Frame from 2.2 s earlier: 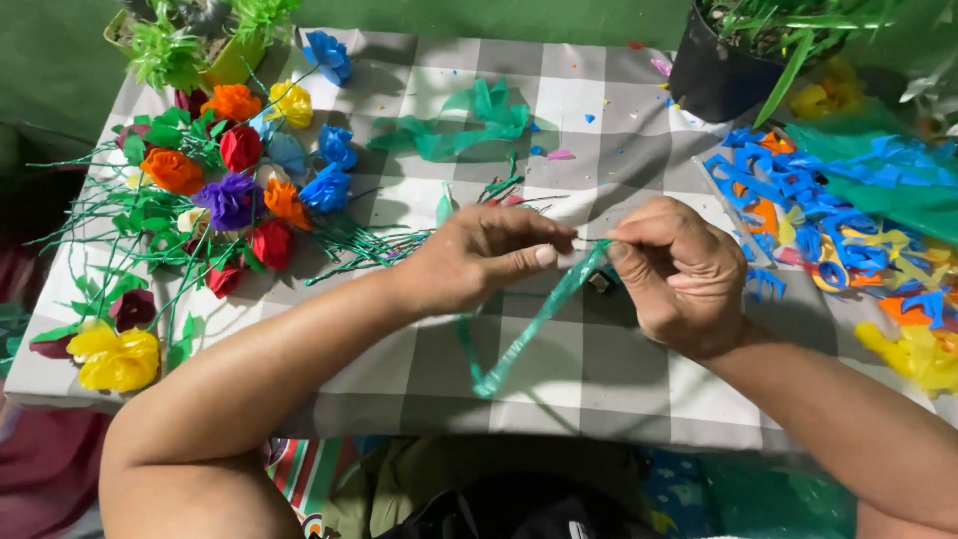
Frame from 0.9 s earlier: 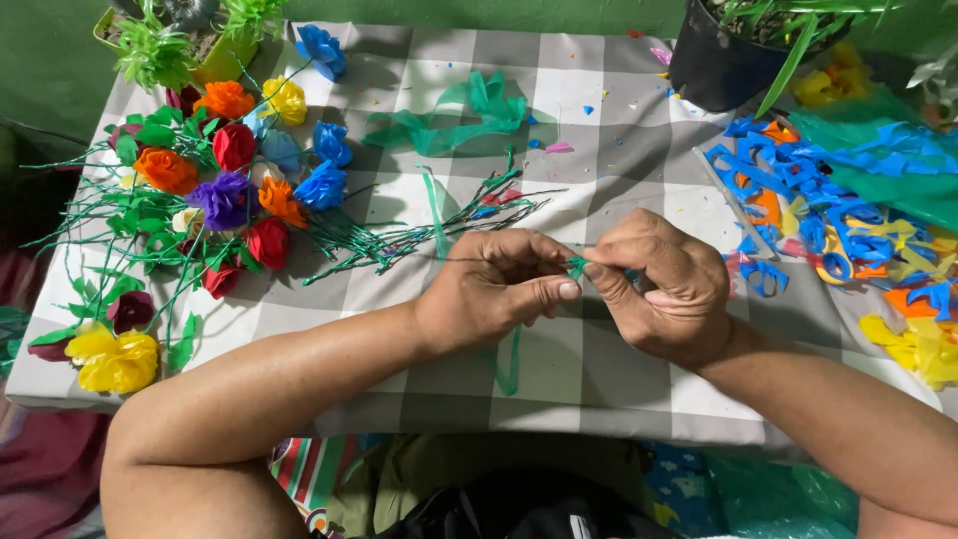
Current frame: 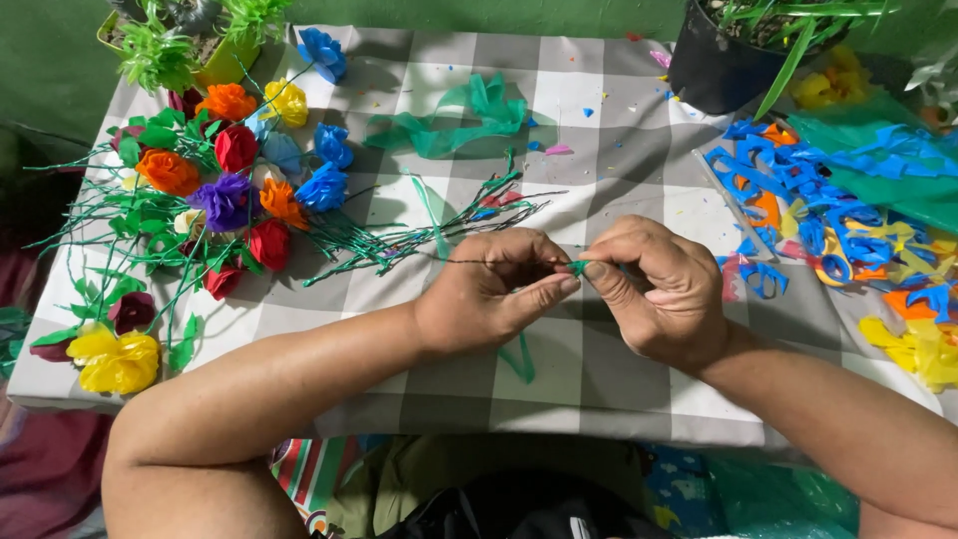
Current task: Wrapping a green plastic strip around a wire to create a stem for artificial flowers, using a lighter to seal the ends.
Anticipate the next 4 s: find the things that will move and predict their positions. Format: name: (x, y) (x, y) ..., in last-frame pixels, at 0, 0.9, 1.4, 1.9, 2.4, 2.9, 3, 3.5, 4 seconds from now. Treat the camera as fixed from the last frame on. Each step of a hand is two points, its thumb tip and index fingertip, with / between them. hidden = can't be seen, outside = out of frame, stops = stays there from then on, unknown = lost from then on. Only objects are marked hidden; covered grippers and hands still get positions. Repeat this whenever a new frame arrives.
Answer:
thin dark wire: (457, 262) (467, 273) (446, 265) (445, 315) (442, 313) (460, 236) (452, 229) (453, 266) (451, 310)
long green plastic strip: (521, 367) (524, 347) (511, 362) (519, 358) (518, 356) (516, 349) (516, 348) (520, 353) (526, 346)
left hand: (576, 286)/(571, 279) (564, 282)/(572, 280) (560, 275)/(564, 274) (565, 293)/(574, 296) (559, 295)/(564, 302) (546, 265)/(555, 263) (546, 268)/(553, 264) (559, 279)/(571, 275) (557, 286)/(580, 280)
right hand: (587, 256)/(585, 264) (586, 273)/(579, 296) (576, 274)/(579, 291) (592, 292)/(576, 306) (585, 291)/(552, 307) (564, 278)/(565, 281) (565, 279)/(566, 275) (580, 282)/(588, 307) (590, 284)/(583, 302)

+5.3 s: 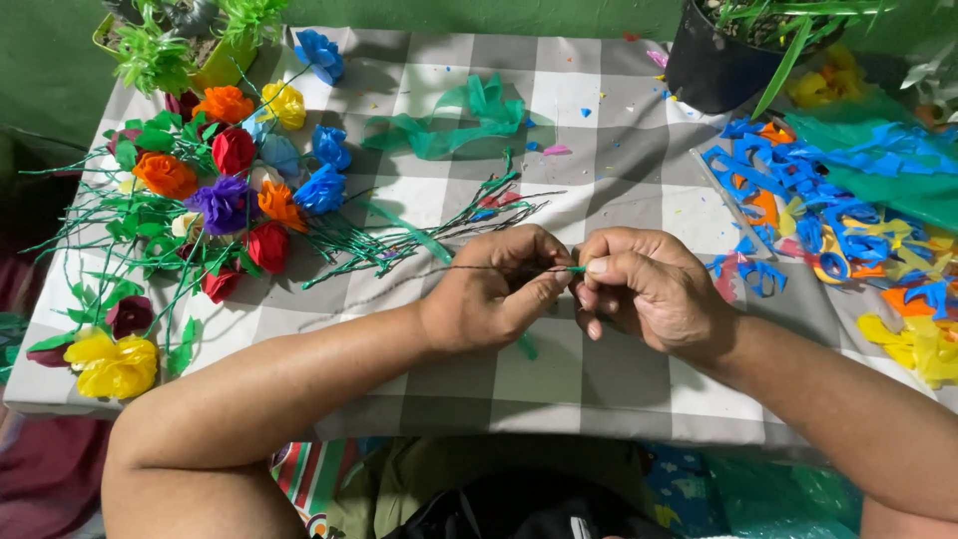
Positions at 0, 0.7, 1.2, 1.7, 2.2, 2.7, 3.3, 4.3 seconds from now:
thin dark wire: (452, 266) (460, 255) (465, 242) (467, 229) (465, 233) (444, 256) (468, 205) (460, 240)
long green plastic strip: (524, 344) (427, 270) (429, 266) (424, 272) (419, 278) (488, 353) (489, 356) (496, 354)
left hand: (578, 278)/(579, 272) (551, 269)/(565, 267) (578, 284)/(570, 275) (575, 278)/(568, 272) (577, 289)/(566, 261) (577, 270)/(571, 267) (563, 266)/(551, 277) (581, 270)/(568, 279)
right hand: (595, 271)/(587, 290) (602, 268)/(599, 287) (601, 263)/(592, 284) (605, 259)/(598, 279) (598, 261)/(594, 282) (591, 273)/(584, 291) (568, 274)/(575, 269) (587, 278)/(587, 298)

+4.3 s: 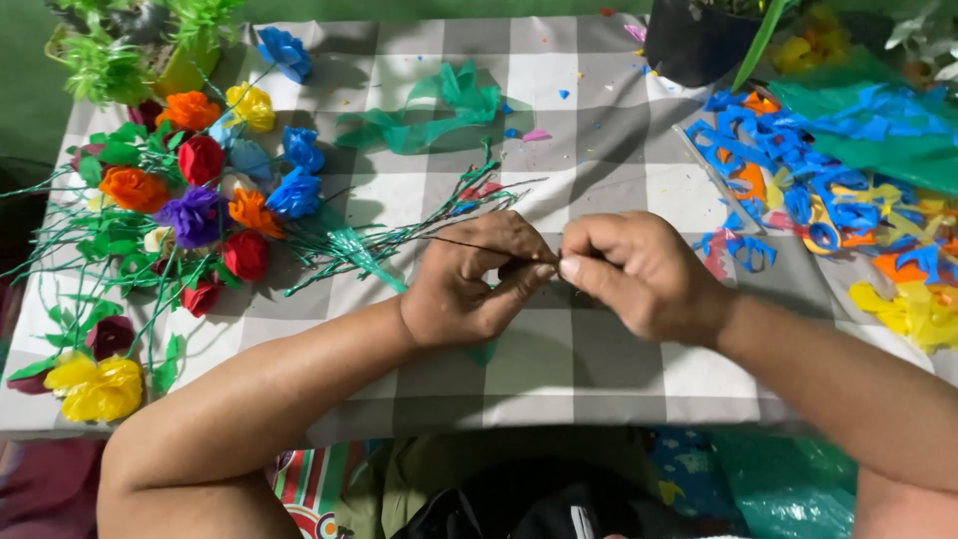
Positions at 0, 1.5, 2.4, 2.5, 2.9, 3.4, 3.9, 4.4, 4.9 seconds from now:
thin dark wire: (434, 238) (407, 253) (411, 239) (410, 234) (414, 237) (426, 209) (422, 209) (413, 213) (419, 205)
long green plastic strip: (479, 352) (491, 325) (491, 325) (490, 326) (490, 328) stops
blue lighter: hidden (576, 238) (578, 228) (608, 213) (612, 251) (586, 291) (612, 231) (568, 249) (585, 228)
left hand: (558, 260)/(547, 271) (534, 223)/(532, 221) (531, 228)/(528, 227) (533, 227)/(529, 229) (543, 241)/(539, 244) (541, 246)/(539, 249) (544, 244)/(540, 248) (532, 230)/(528, 234) (535, 233)/(527, 239)
right hand: (568, 267)/(569, 288) (571, 214)/(564, 259) (586, 190)/(554, 227) (555, 237)/(571, 208) (548, 239)/(553, 235) (542, 257)/(551, 245) (557, 229)/(557, 245) (571, 227)/(567, 286) (597, 199)/(564, 218)

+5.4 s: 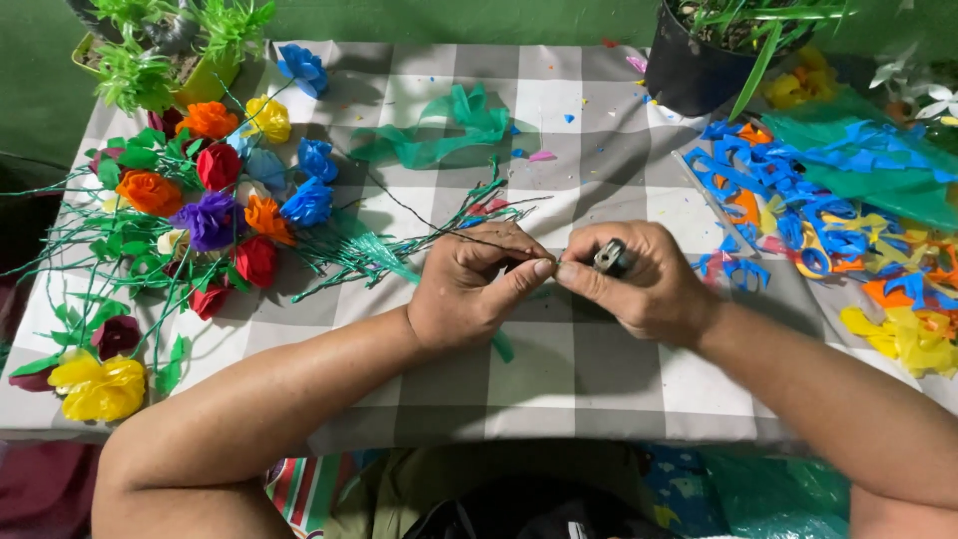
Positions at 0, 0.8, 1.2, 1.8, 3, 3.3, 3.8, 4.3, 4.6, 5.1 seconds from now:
thin dark wire: (440, 229) (443, 229) (443, 243) (452, 236) (445, 264) (443, 276) (451, 251) (451, 293) (454, 257) (462, 269)
long green plastic strip: (501, 344) (498, 348) (499, 348) (505, 356) (496, 362) (495, 359) (496, 371) (504, 368) (504, 369) (503, 379)
blue lighter: (615, 260) hidden hidden hidden hidden (648, 242) stops
left hand: (557, 264)/(546, 270) (558, 268)/(551, 267) (564, 270)/(562, 272) (554, 269)/(552, 273) (556, 282)/(552, 284) (559, 282)/(555, 277) (556, 286)/(551, 281) (555, 285)/(552, 275) (550, 276)/(548, 272) (559, 292)/(557, 281)
right hand: (557, 270)/(563, 287) (564, 267)/(568, 277) (579, 279)/(581, 296) (560, 270)/(564, 275) (569, 268)/(574, 282) (576, 272)/(567, 288) (560, 278)/(565, 277) (572, 270)/(575, 269) (553, 287)/(569, 261) (565, 282)/(580, 278)

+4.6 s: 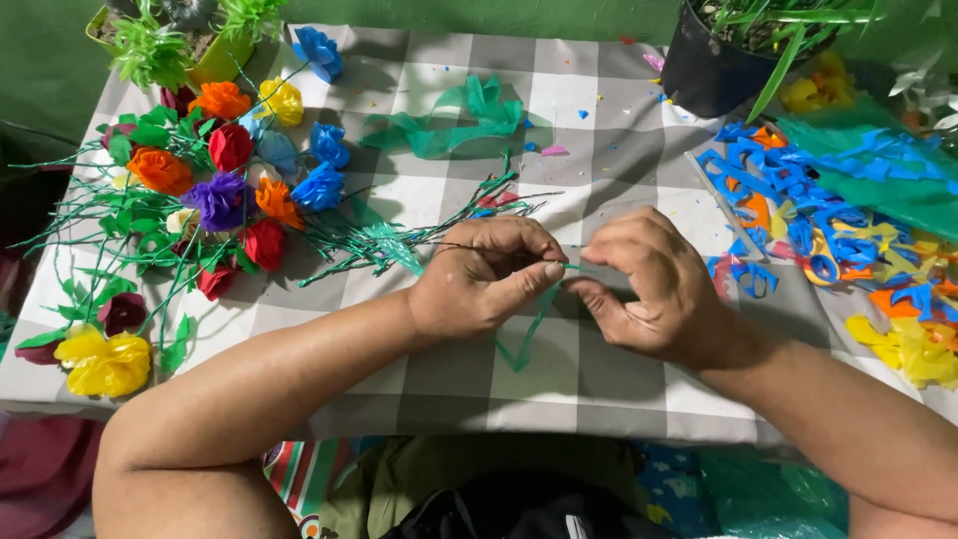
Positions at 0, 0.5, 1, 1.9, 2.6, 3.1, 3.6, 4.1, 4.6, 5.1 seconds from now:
thin dark wire: (467, 247) (475, 260) (476, 249) (475, 254) (476, 278) (481, 262) (485, 286) (500, 278) (617, 237) (585, 239)
long green plastic strip: (513, 361) (512, 370) (523, 376) (526, 379) (523, 372) (529, 368) (535, 344) (533, 347) (579, 320) (545, 262)
left hand: (563, 270)/(561, 266) (571, 287)/(570, 276) (566, 278)/(564, 277) (565, 280)/(566, 276) (576, 296)/(575, 284) (568, 290)/(566, 286) (572, 295)/(570, 287) (565, 285)/(566, 281) (570, 324)/(575, 315) (518, 329)/(481, 332)
right hand: (567, 281)/(584, 255) (579, 276)/(593, 273) (574, 290)/(577, 265) (575, 280)/(582, 279) (589, 281)/(595, 293) (573, 284)/(575, 280) (587, 282)/(594, 288) (566, 288)/(582, 275) (633, 224)/(633, 248) (786, 128)/(767, 144)

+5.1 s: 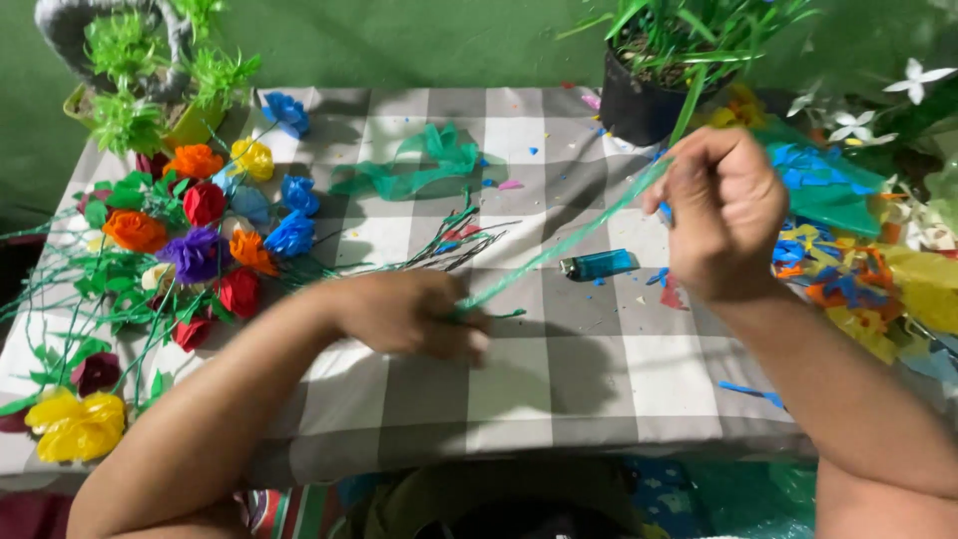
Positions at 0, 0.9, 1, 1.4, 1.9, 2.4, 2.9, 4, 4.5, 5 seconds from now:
thin dark wire: (533, 261) (488, 268) (472, 285) (470, 287) (472, 290) (483, 287) (482, 281) (482, 270) (486, 293) (489, 284)
long green plastic strip: (501, 284) (443, 258) (413, 239) (415, 239) (410, 242) (401, 238) stops
left hand: (484, 350)/(451, 358) (536, 304)/(525, 264) (534, 303)/(526, 264) (535, 291)/(533, 288) (527, 288)/(524, 291) (525, 288)/(522, 288) (518, 286)/(514, 290) (518, 284)/(514, 286) (527, 297)/(521, 294) (522, 289)/(522, 288)
right hand: (685, 151)/(676, 166) (553, 258)/(558, 278) (543, 269)/(551, 286) (540, 276)/(547, 299) (545, 271)/(551, 310) (543, 282)/(544, 284) (530, 296)/(539, 281) (537, 288)/(542, 285) (545, 289)/(553, 302) (534, 282)/(541, 284)

